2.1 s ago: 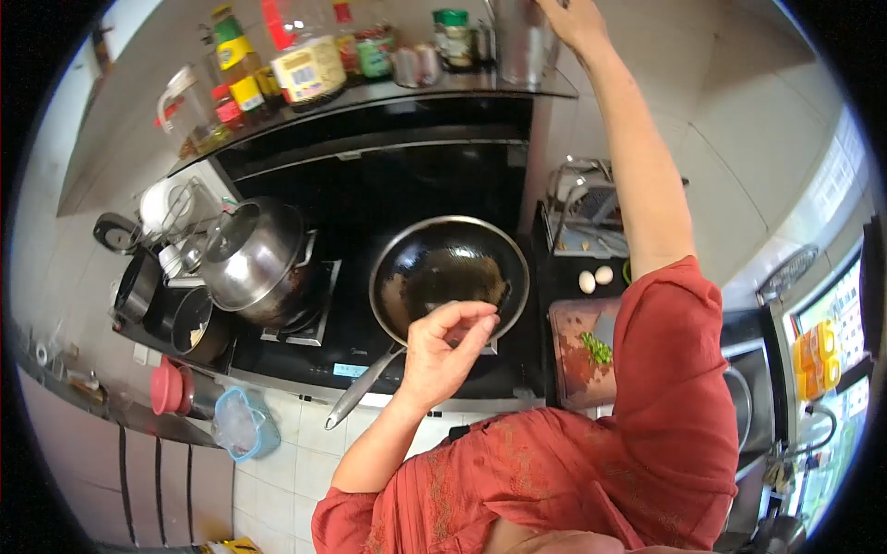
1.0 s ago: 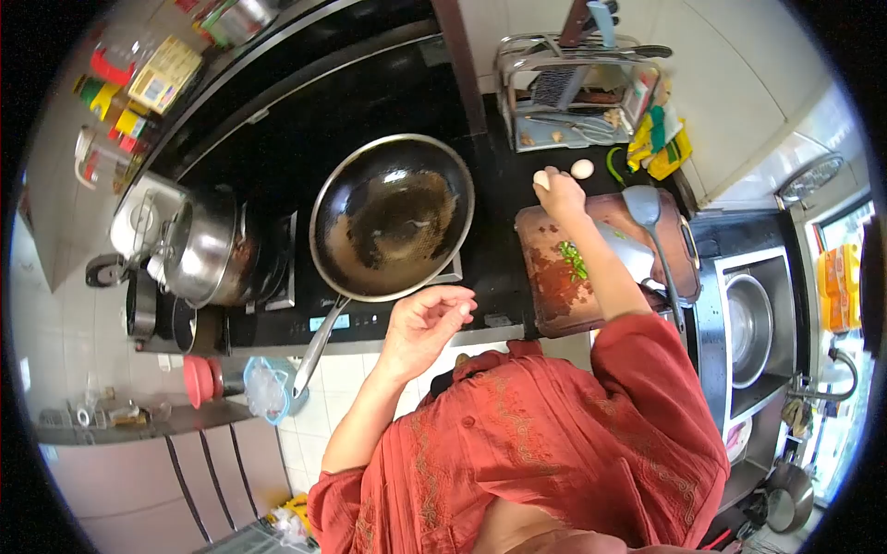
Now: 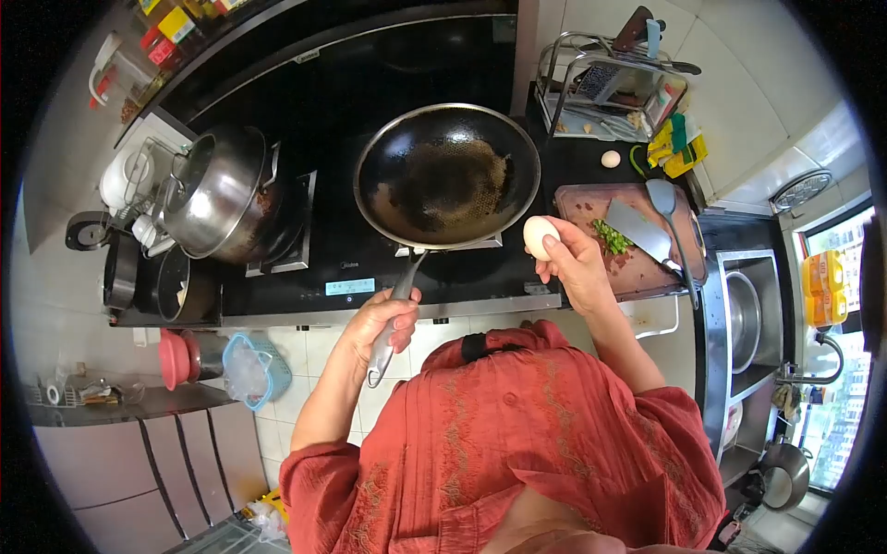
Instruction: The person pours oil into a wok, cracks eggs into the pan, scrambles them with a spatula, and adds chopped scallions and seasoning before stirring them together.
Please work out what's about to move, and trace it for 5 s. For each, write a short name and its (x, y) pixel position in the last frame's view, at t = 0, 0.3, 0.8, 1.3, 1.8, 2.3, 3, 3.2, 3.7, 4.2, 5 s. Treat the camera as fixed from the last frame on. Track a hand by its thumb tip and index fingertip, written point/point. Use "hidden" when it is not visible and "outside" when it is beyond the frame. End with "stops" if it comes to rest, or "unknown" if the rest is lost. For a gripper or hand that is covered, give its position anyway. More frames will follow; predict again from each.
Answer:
pale egg: (541, 237) (544, 242) (550, 219) (571, 226) (564, 228) (551, 255) (557, 297) (542, 304) (555, 263) (465, 173) (430, 148)
left hand: (412, 303)/(419, 298) (412, 313)/(411, 306) (420, 318)/(417, 312) (410, 302)/(411, 297) (411, 305)/(412, 298) (402, 304)/(416, 294) (421, 317)/(442, 320) (464, 314)/(475, 316) (456, 328)/(470, 328) (462, 165)/(466, 140) (424, 158)/(433, 139)
right hand: (546, 239)/(536, 223) (552, 243)/(543, 227) (568, 216)/(557, 202) (577, 227)/(567, 208) (573, 225)/(562, 216) (565, 249)/(554, 246) (549, 302)/(561, 281) (534, 315)/(544, 291) (553, 264)/(545, 252) (472, 146)/(459, 165) (440, 147)/(446, 145)

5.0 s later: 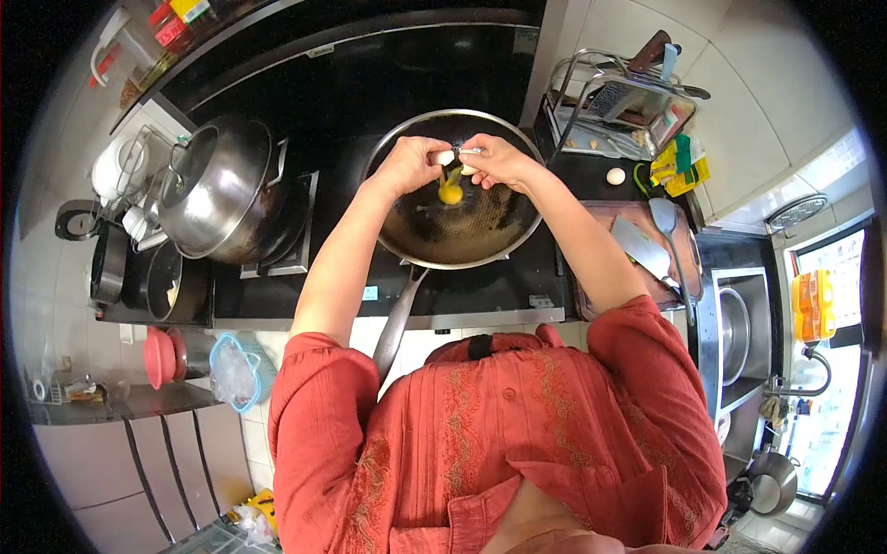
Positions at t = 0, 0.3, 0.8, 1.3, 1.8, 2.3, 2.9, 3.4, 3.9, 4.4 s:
pale egg: (455, 159) (459, 152) (469, 147) (482, 172) (495, 182) (573, 239) (584, 474) hidden hidden hidden
left hand: (440, 167)/(451, 148) (432, 162)/(441, 145) (438, 153)/(445, 139) (453, 184)/(457, 166) (450, 193)/(450, 177) (564, 241)/(564, 219) (573, 449)/(589, 437) (615, 405)/(617, 393) (582, 320)/(583, 308) (576, 298)/(573, 286)
right hand: (458, 157)/(462, 155) (471, 162)/(471, 140) (487, 165)/(485, 136) (498, 187)/(493, 164) (505, 199)/(499, 171) (573, 264)/(596, 215) (574, 472)/(595, 470) (614, 408)/(624, 401) (620, 213)/(631, 204) (599, 178)/(606, 168)

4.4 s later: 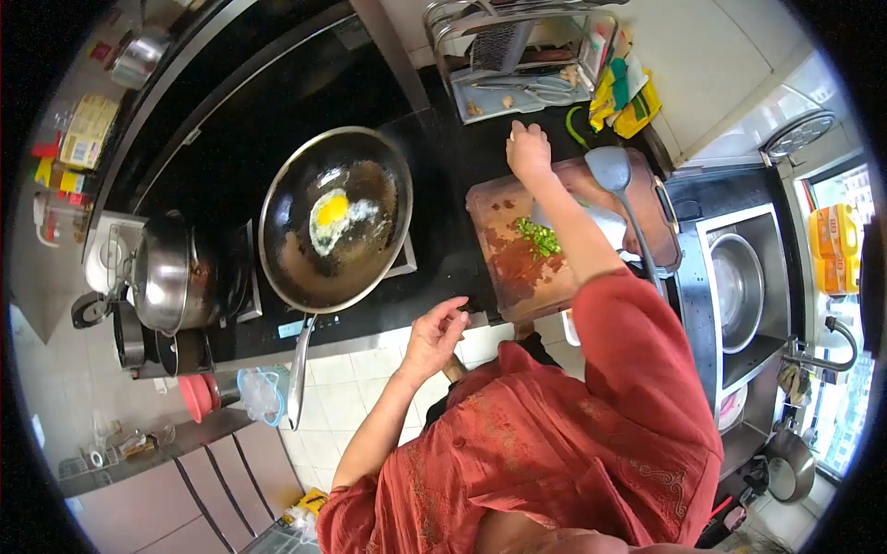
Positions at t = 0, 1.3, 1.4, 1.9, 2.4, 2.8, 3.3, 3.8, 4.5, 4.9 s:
pale egg: (517, 133) (450, 326) (431, 307) (318, 251) (303, 225) (304, 211) (323, 216) (321, 233) (345, 309) (536, 462)
left hand: (466, 317)/(466, 299) (305, 389)/(316, 373) (297, 373)/(307, 355) (311, 260)/(324, 242) (305, 236)/(308, 216) (300, 225)/(294, 199) (290, 240)/(289, 214) (292, 263)/(289, 236) (313, 321)/(303, 280) (529, 473)/(545, 457)
right hand: (513, 144)/(522, 129) (443, 332)/(444, 309) (422, 322)/(432, 287) (311, 231)/(314, 234) (303, 242)/(308, 222) (315, 214)/(297, 202) (347, 216)/(328, 198) (333, 242)/(325, 213) (370, 322)/(372, 282) (527, 468)/(546, 453)

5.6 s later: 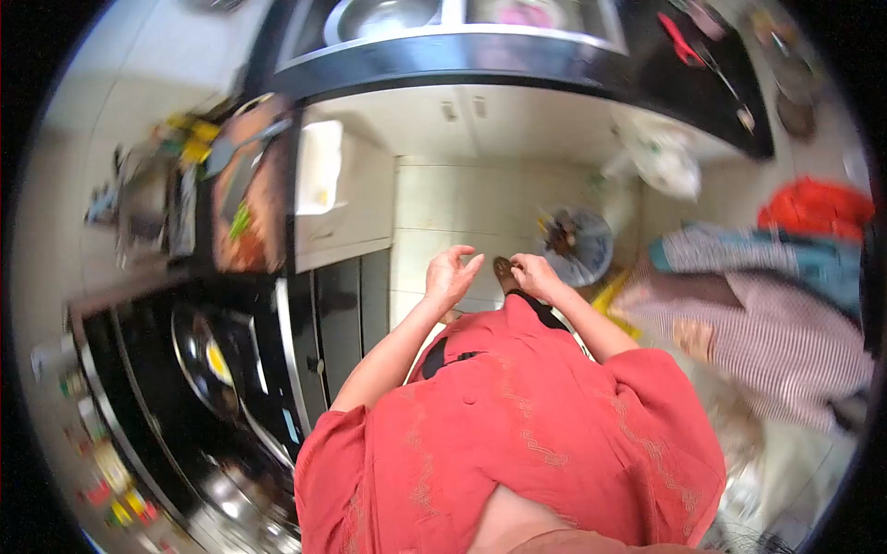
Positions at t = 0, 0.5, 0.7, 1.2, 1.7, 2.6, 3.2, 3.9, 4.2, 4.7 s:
gray-blue spatula: (244, 144) (244, 144) (244, 144) (244, 144) (229, 145) (209, 354) (211, 353) (197, 360) (203, 361) (204, 370)
left hand: (480, 259)/(470, 253) (308, 334)/(301, 319) (275, 357)/(258, 344) (247, 350)/(237, 338) (236, 325)/(230, 313) (250, 429)/(255, 414) (246, 423)/(252, 408) (245, 422)/(251, 406) (246, 422)/(250, 408) (243, 414)/(245, 402)
right hand: (513, 270)/(513, 261) (320, 324)/(311, 318) (272, 350)/(260, 343) (262, 146)/(256, 133) (250, 138)/(255, 132) (197, 367)/(193, 366) (201, 365)/(201, 364) (192, 369)/(187, 368) (198, 372)/(195, 371) (187, 380)/(183, 375)

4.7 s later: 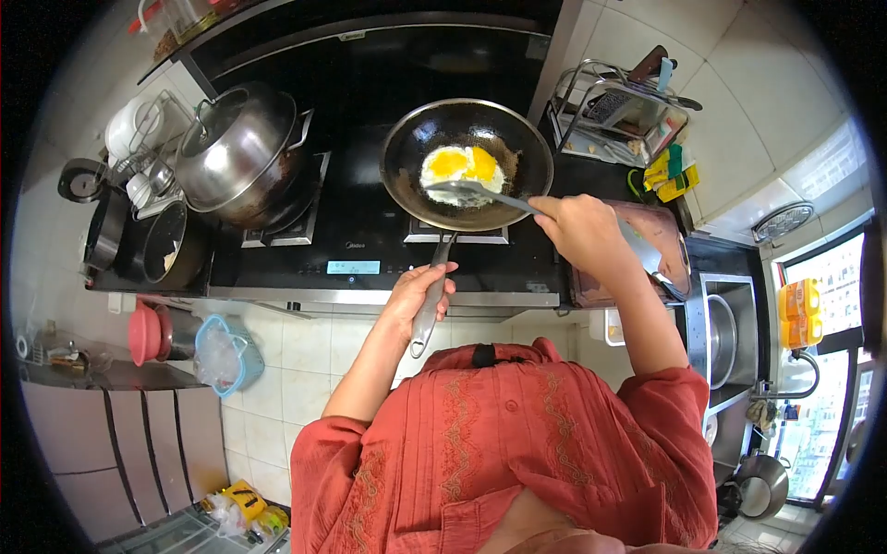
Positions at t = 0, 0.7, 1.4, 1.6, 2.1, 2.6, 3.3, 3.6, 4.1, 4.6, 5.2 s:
gray-blue spatula: (491, 195) (467, 223) (502, 194) (516, 178) (530, 181) (523, 184) (536, 211) (533, 207) (526, 206) (513, 180) (474, 160)
right hand: (542, 221)/(538, 205) (476, 269)/(482, 262) (539, 231)/(539, 216) (563, 226)/(562, 207) (576, 227)/(576, 208) (574, 233)/(574, 217) (576, 238)/(572, 226) (573, 238)/(570, 225) (571, 240)/(567, 227) (558, 211)/(555, 197) (497, 178)/(495, 174)

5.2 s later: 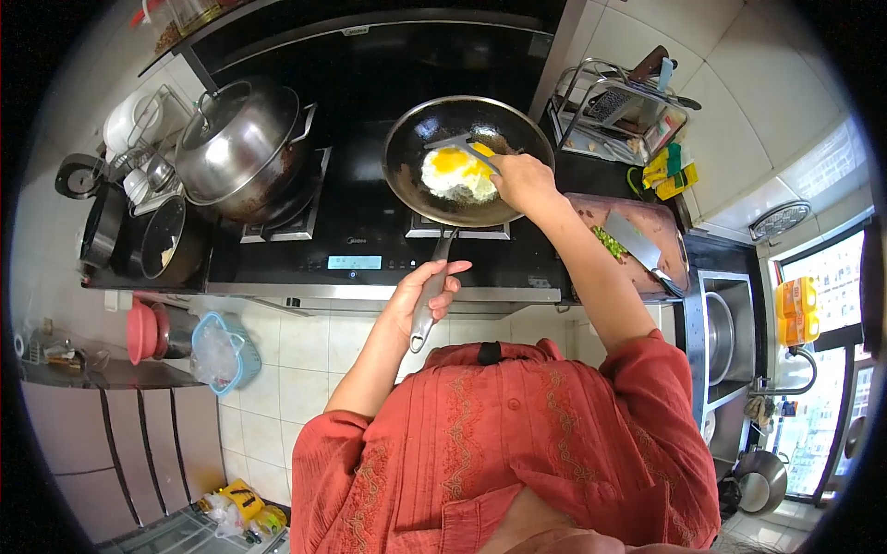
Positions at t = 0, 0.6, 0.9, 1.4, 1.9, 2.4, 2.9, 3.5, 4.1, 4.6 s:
gray-blue spatula: (477, 155) (476, 152) (476, 158) (474, 189) (475, 164) (513, 165) (526, 170) (487, 157) (509, 189) (509, 178)
right hand: (501, 173)/(499, 169) (505, 167)/(500, 158) (514, 171)/(506, 164) (503, 215)/(503, 216) (501, 194)/(500, 196) (556, 187)/(549, 176) (563, 195)/(561, 185) (513, 177)/(511, 171) (545, 214)/(542, 207) (534, 202)/(529, 189)

